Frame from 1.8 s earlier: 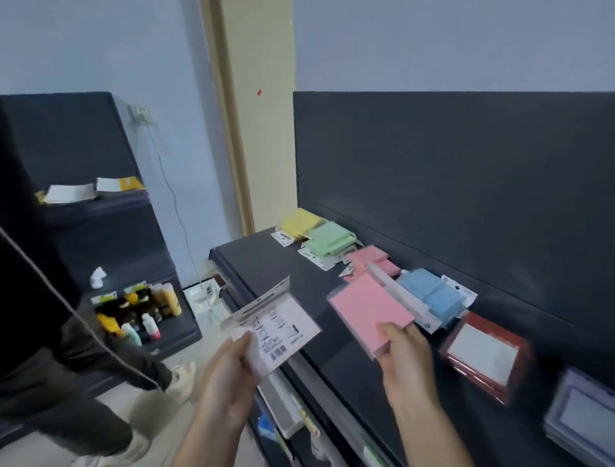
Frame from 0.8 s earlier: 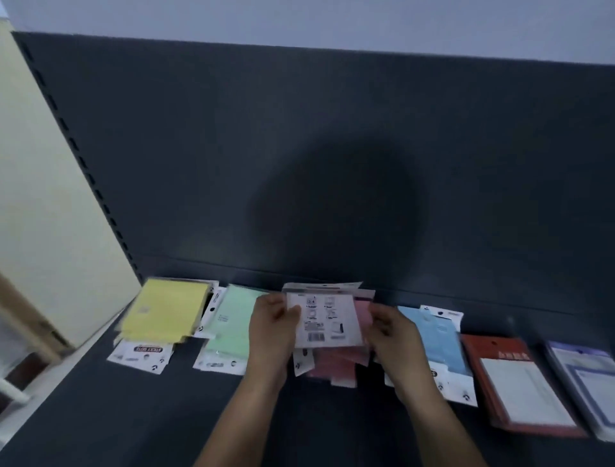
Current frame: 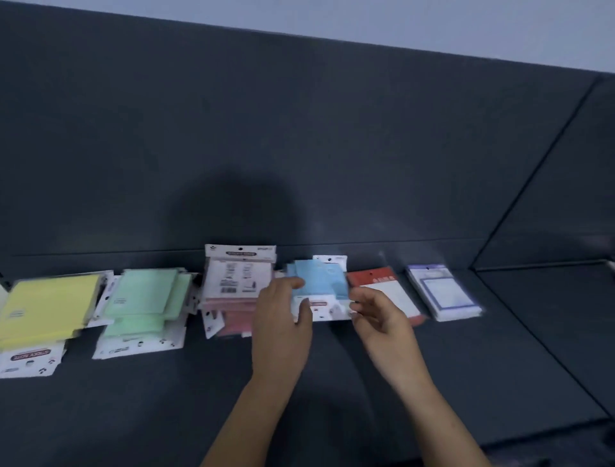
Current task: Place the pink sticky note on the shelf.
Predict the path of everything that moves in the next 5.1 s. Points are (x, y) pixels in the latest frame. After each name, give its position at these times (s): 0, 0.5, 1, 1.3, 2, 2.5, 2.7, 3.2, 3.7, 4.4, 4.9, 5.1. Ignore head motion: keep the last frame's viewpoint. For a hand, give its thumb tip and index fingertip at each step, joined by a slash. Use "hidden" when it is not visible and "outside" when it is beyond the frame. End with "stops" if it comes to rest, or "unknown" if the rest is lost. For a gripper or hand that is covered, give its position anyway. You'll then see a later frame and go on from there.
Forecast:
narrow yellow sticky note pack: hidden outside outside outside outside outside outside outside outside outside outside (493, 445)
left hand: (303, 301)/(304, 280) outside outside outside outside outside outside outside outside outside outside outside
right hand: (355, 317)/(344, 296) outside outside outside outside outside outside outside outside outside outside (494, 445)/(470, 426)

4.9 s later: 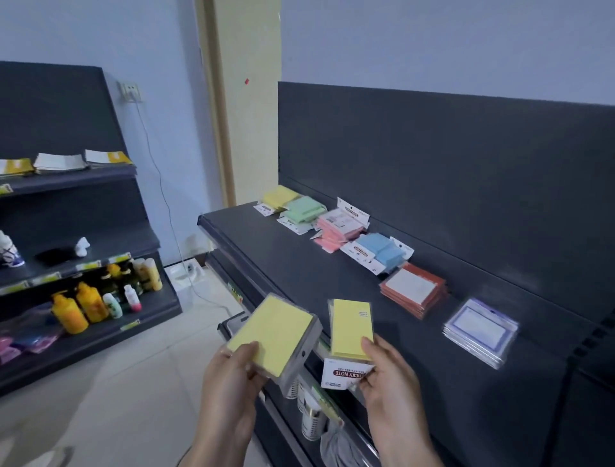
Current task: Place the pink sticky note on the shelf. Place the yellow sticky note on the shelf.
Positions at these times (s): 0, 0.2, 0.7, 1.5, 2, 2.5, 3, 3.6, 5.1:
large yellow sticky note pack: (274, 336) (271, 291) (256, 230) (270, 182) (275, 191) (270, 194) stops
narrow yellow sticky note pack: (351, 334) (331, 289) (295, 231) (282, 186) (284, 191) stops
left hand: (256, 344)/(256, 340) (257, 298)/(257, 292) (249, 230)/(243, 220) (267, 185)/(268, 178) (271, 190)/(272, 186) (312, 198)/(319, 192) (435, 376)/(470, 386) outside outside
right hand: (358, 343)/(356, 330) (334, 294)/(336, 286) (296, 229)/(296, 223) (284, 182)/(286, 178) (286, 186)/(290, 184) (332, 210)/(340, 204) outside unknown

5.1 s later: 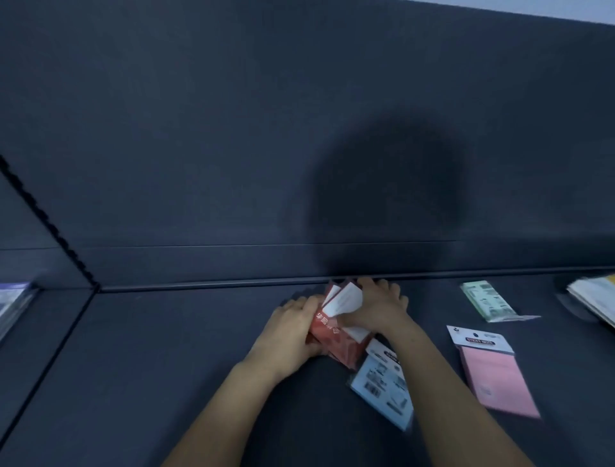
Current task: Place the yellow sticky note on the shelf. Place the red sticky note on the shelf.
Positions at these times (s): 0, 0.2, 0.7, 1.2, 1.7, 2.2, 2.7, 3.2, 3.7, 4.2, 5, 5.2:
red and white sticky note pack: (342, 320) (318, 314) (175, 288) outside outside outside outside stops
red and white sticky note pack: (332, 313) (301, 304) (84, 321) outside outside outside outside hidden hidden hidden hidden hidden
blue sticky note pack: (386, 387) (386, 387) (386, 387) (386, 387) (386, 387) (386, 387) (386, 387) (386, 387) (386, 387) (386, 387) (410, 344) (428, 325)
small pink sticky note pack: (496, 376) (496, 376) (496, 376) (496, 376) (496, 376) (496, 376) (496, 376) (496, 376) (496, 376) (496, 376) (473, 361) (478, 348)
left hand: (332, 345)/(328, 293) (289, 338)/(295, 293) (79, 336)/(104, 321) outside outside outside outside outside outside (396, 447)/(381, 389) (437, 368)/(405, 327) (437, 300)/(449, 315)
right hand: (330, 318)/(357, 278) (310, 307)/(334, 279) (173, 284)/(182, 283) outside outside outside outside outside outside outside (466, 362)/(507, 330) (492, 336)/(496, 312)

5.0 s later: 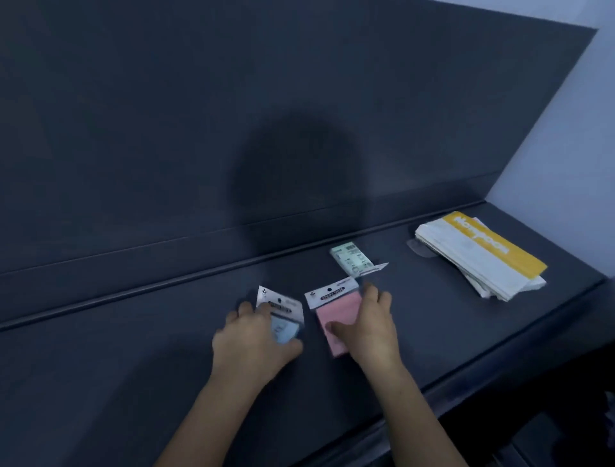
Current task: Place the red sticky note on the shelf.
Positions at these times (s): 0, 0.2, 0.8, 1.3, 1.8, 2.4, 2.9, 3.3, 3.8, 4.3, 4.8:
blue sticky note pack: (280, 318) (286, 296) (281, 297) (239, 320) outside hidden hidden hidden hidden outside outside
small pink sticky note pack: (340, 317) (341, 304) (319, 290) (280, 303) outside hidden hidden hidden hidden hidden hidden
narrow green sticky note pack: (353, 259) (353, 259) (350, 257) (329, 260) (75, 436) hidden hidden hidden hidden hidden hidden
left hand: (297, 334)/(271, 303) (288, 270)/(297, 282) (316, 285)/(312, 272) (276, 299)/(271, 287) outside unknown
right hand: (329, 320)/(361, 281) (346, 290)/(350, 267) (349, 267)/(350, 242) (332, 259)/(334, 263) outside unknown

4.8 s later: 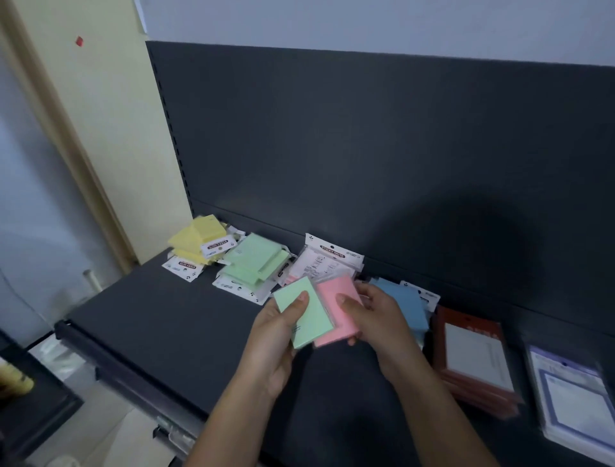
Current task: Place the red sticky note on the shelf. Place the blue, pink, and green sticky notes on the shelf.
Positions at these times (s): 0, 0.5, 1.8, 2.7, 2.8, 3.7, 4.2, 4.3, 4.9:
narrow yellow sticky note pack: (210, 231) (210, 231) (210, 231) (210, 231) (210, 231) (160, 242) (147, 289) (146, 290) (140, 294)
small pink sticky note pack: (339, 308) (314, 252) (317, 279) (309, 341) stops
narrow green sticky note pack: (304, 311) (215, 266) (262, 246) stops
left hand: (310, 294)/(314, 285) (218, 262)/(223, 246) (223, 245)/(228, 240) (170, 250)/(172, 239) (172, 243)/(179, 229) (174, 254)/(164, 234) (156, 292)/(156, 260) (153, 297)/(158, 264) (151, 246)/(158, 227)
right hand: (337, 293)/(341, 286) (320, 243)/(329, 233) (317, 269)/(331, 259) (240, 264)/(236, 245) (216, 254)/(217, 236) (174, 254)/(173, 237) (159, 293)/(153, 282) (157, 291)/(155, 281) (174, 264)/(166, 247)

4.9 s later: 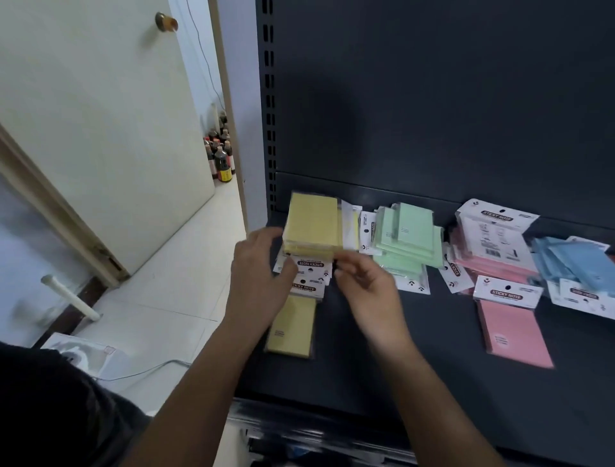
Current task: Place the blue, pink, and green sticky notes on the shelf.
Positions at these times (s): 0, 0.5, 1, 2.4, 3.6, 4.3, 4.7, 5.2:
large yellow sticky note pack: (315, 221) (309, 221) (356, 265) (408, 375) (408, 375) hidden hidden hidden
large yellow sticky note pack: hidden hidden (319, 223) (321, 224) (408, 355) (397, 349) stops
large yellow sticky note pack: hidden hidden hidden hidden (329, 232) (329, 232) (323, 230) (346, 233)
left hand: (290, 254)/(284, 224) (294, 224)/(290, 219) (349, 281)/(338, 248) (302, 224)/(291, 237) (384, 324)/(382, 297) (345, 271)/(339, 248) (294, 234)/(286, 228) (321, 263)/(321, 228)
right hand: (335, 272)/(330, 253) (334, 260)/(330, 237) (378, 265)/(378, 254) (338, 252)/(348, 223) (429, 337)/(447, 326) (400, 304)/(411, 278) (341, 256)/(344, 238) (375, 245)/(389, 251)

